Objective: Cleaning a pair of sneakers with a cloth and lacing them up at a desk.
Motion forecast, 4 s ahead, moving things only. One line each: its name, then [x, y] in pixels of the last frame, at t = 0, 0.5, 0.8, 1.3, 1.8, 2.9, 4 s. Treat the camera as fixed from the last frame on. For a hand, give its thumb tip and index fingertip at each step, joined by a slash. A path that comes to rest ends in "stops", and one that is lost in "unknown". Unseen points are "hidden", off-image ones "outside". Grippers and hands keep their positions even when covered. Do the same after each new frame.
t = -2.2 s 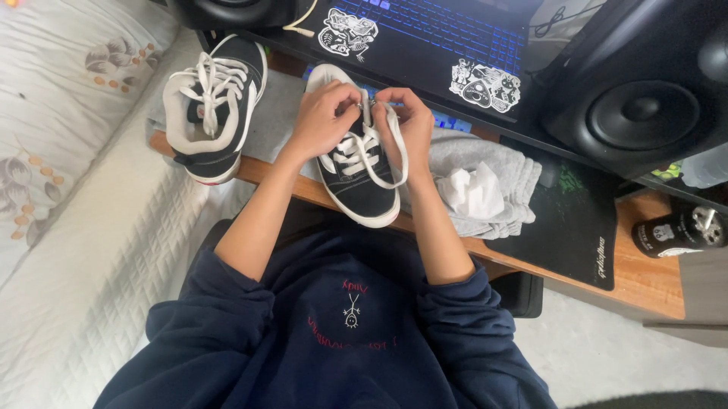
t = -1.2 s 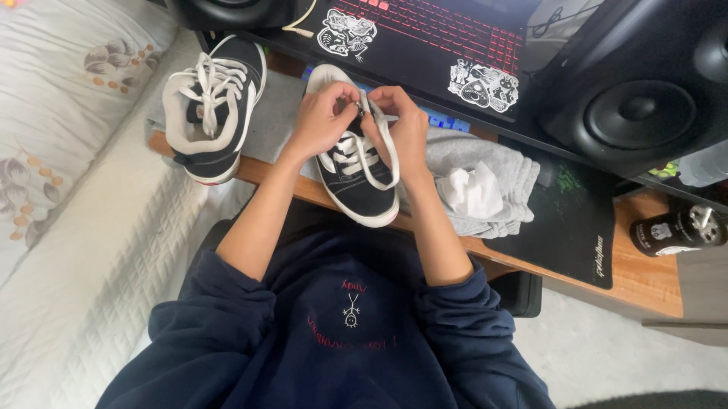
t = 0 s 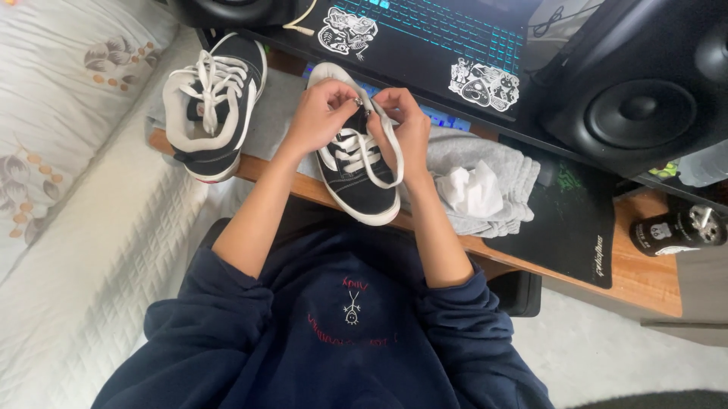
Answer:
white shoelace: [367, 142] [368, 141] [369, 141] [369, 141] [365, 133] [342, 123] [360, 135]
left hand: [354, 101]/[357, 103] [344, 92]/[349, 92] [334, 98]/[351, 86] [360, 104]/[361, 104] [329, 91]/[347, 90] [269, 83]/[272, 86] [329, 106]/[329, 82]
right hand: [374, 113]/[375, 103] [375, 115]/[376, 104] [375, 114]/[376, 104] [373, 115]/[379, 103] [373, 113]/[379, 98] [377, 113]/[372, 97] [419, 153]/[410, 156]

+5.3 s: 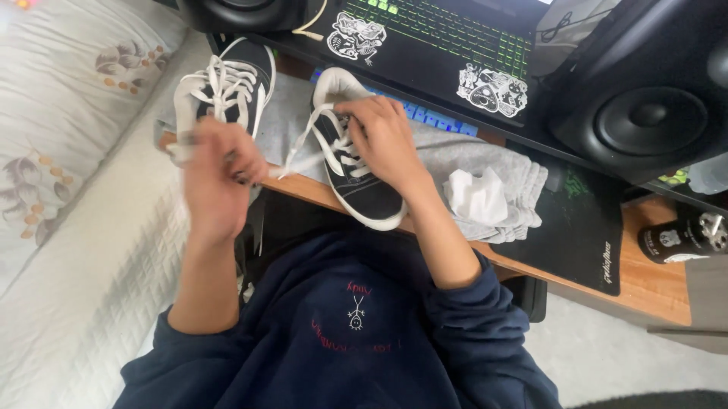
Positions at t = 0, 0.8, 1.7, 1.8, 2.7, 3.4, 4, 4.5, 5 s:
left hand: [200, 129]/[228, 158] [313, 136]/[312, 152] [315, 131]/[315, 133] [315, 129]/[314, 133] [316, 122]/[317, 127] [320, 121]/[321, 124] [318, 128]/[319, 131] [320, 122]/[315, 125] [324, 125]/[330, 111]
right hand: [354, 120]/[339, 112] [347, 129]/[337, 125] [344, 129]/[335, 123] stops

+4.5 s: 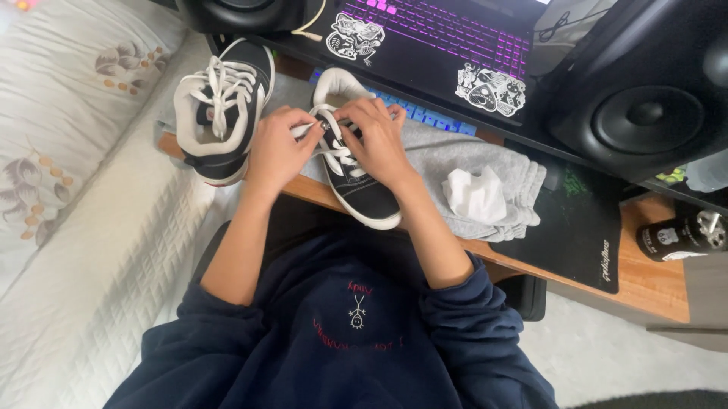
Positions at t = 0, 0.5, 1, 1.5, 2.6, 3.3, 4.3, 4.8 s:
white shoelace: [334, 140] [341, 142] [349, 144] [357, 125] [355, 137] [356, 133] stops
left hand: [320, 124]/[315, 127] [324, 127]/[330, 113] [337, 132]/[328, 113] [335, 131]/[338, 121] [335, 144]/[341, 137] [338, 138]/[335, 116] [321, 111]/[317, 104] [343, 105]/[344, 103]
right hand: [341, 131]/[334, 122] [341, 130]/[337, 121] [341, 122]/[344, 123] [402, 67]/[398, 69] [351, 120]/[351, 117] [369, 103]/[363, 97] [378, 95]/[371, 88] [376, 93]/[364, 89]

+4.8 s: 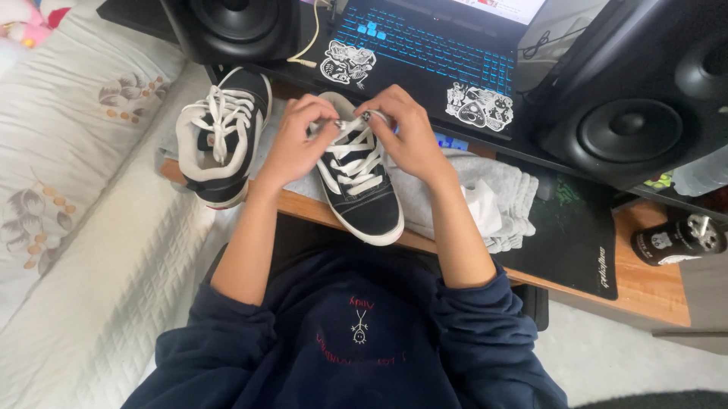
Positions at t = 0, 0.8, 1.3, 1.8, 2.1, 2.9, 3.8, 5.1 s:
left hand: [338, 126]/[339, 124] [355, 141]/[355, 136] [343, 156]/[338, 133] [341, 151]/[343, 125] [348, 132]/[345, 127] [342, 129]/[331, 122] [324, 119]/[332, 114] [318, 145]/[318, 153]
right hand: [369, 113]/[357, 110] [356, 116]/[353, 110] [367, 113]/[359, 112] [365, 107]/[357, 103] [358, 107]/[350, 104] [363, 118]/[355, 114] [374, 131]/[379, 135] [386, 120]/[380, 139]

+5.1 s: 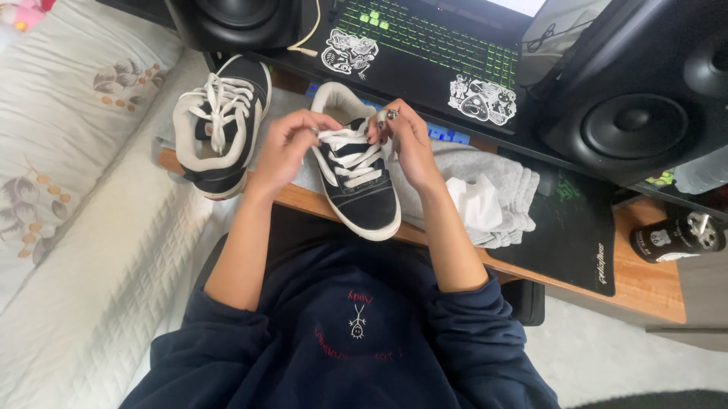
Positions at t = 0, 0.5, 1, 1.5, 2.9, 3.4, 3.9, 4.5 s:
left hand: [319, 137]/[319, 144] [355, 131]/[350, 123] [355, 123]/[347, 106] [366, 125]/[373, 118] [353, 137]/[354, 141] [353, 131]/[336, 110] [358, 129]/[362, 109] [355, 132]/[351, 122]
right hand: [389, 112]/[382, 131] [367, 128]/[362, 122] [376, 119]/[373, 105] [365, 130]/[375, 115] [367, 116]/[362, 111] [361, 120]/[357, 118] [355, 126]/[351, 122] [370, 119]/[362, 116]

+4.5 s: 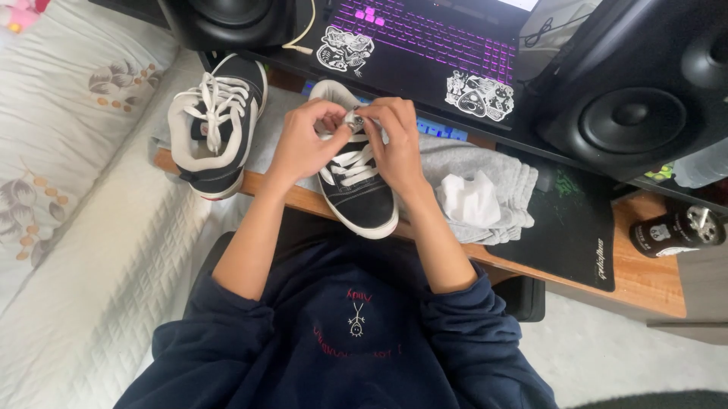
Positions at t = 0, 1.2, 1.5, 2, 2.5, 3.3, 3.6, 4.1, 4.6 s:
crumpled white cloth: [470, 200] [470, 200] [470, 200] [470, 200] [461, 186] [376, 150] [391, 166] [379, 169] [343, 176]
left hand: [351, 129]/[347, 118] [348, 139]/[343, 135] [329, 127]/[328, 124] [330, 126]/[328, 118] [332, 117]/[335, 106] [355, 137]/[349, 127] [350, 115]/[347, 101] [328, 104]/[337, 97] [326, 113]/[344, 106]
right hand: [366, 116]/[358, 113] [362, 128]/[358, 122] [377, 134]/[378, 126] [382, 134]/[401, 117] [469, 195]/[468, 172] [380, 158]/[387, 142] [388, 179]/[395, 159] [394, 175]/[386, 163] [355, 191]/[338, 188]

